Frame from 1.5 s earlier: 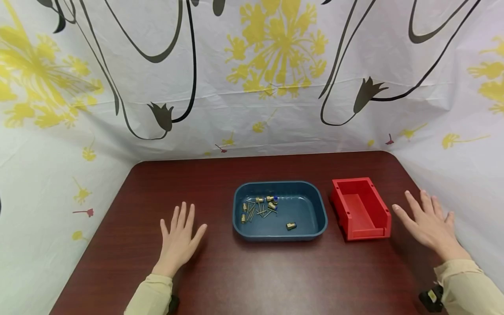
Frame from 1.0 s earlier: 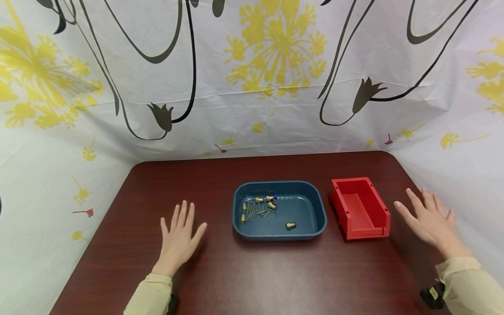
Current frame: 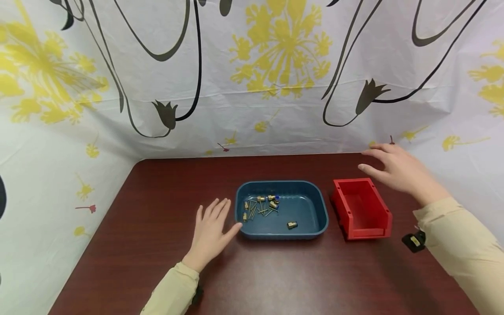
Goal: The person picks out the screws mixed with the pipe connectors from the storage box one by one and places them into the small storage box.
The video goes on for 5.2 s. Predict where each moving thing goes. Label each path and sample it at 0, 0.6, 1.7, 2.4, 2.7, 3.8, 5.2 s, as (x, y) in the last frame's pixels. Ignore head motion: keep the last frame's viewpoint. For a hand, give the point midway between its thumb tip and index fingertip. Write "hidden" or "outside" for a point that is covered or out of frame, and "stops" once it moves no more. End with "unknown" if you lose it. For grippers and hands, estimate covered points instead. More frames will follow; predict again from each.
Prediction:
left hand: (240, 213) (248, 218) (247, 221) unknown
right hand: (366, 162) (321, 167) (270, 192) (265, 208) stops

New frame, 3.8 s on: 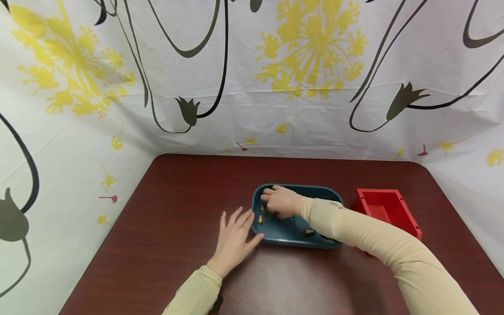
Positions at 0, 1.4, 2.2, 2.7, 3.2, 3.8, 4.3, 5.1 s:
short dark screw: hidden hidden hidden (312, 189) (338, 190) (372, 196) hidden hidden
right hand: (280, 215) (280, 213) (294, 201) (316, 193) (344, 192) (375, 199) (386, 213) (385, 228)

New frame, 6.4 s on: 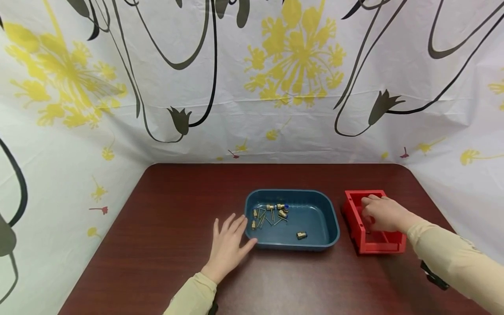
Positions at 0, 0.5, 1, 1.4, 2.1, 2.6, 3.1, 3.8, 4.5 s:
right hand: (375, 227) (383, 212) (369, 194) (341, 190) (300, 200) (285, 208) (283, 217) (288, 219) (291, 218)

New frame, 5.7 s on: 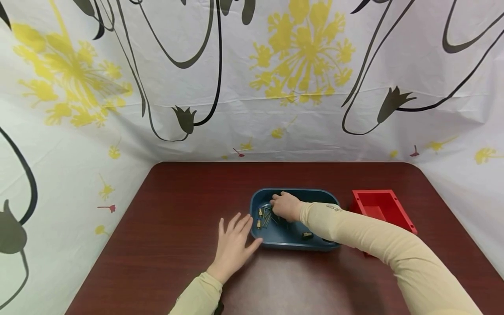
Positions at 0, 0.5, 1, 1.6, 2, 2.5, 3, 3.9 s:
thin metal screw: hidden hidden hidden hidden (309, 192) (355, 192) (373, 205) hidden
right hand: (287, 217) (286, 219) (287, 215) (298, 206) (320, 195) (366, 195) (382, 209) (381, 226)

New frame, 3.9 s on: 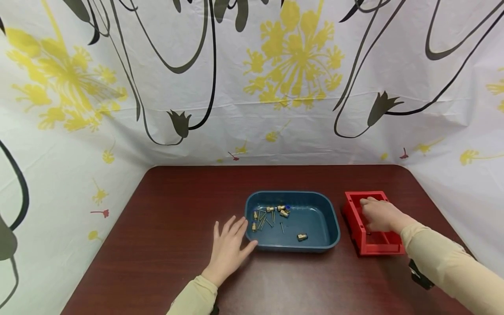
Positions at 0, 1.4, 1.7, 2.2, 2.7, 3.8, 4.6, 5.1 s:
right hand: (373, 226) (347, 194) (320, 191) (290, 205) (282, 220) (285, 226) (285, 222) (291, 206)

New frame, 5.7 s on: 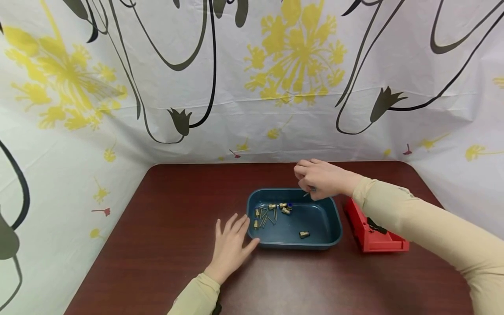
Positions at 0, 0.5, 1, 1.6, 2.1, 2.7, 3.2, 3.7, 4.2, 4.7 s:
thin metal screw: (306, 194) (332, 190) (358, 193) (372, 205) (372, 216) hidden hidden hidden hidden hidden
right hand: (316, 191) (342, 190) (367, 196) (381, 209) (381, 218) (378, 222) (368, 197) (310, 185) (277, 197) (270, 212)

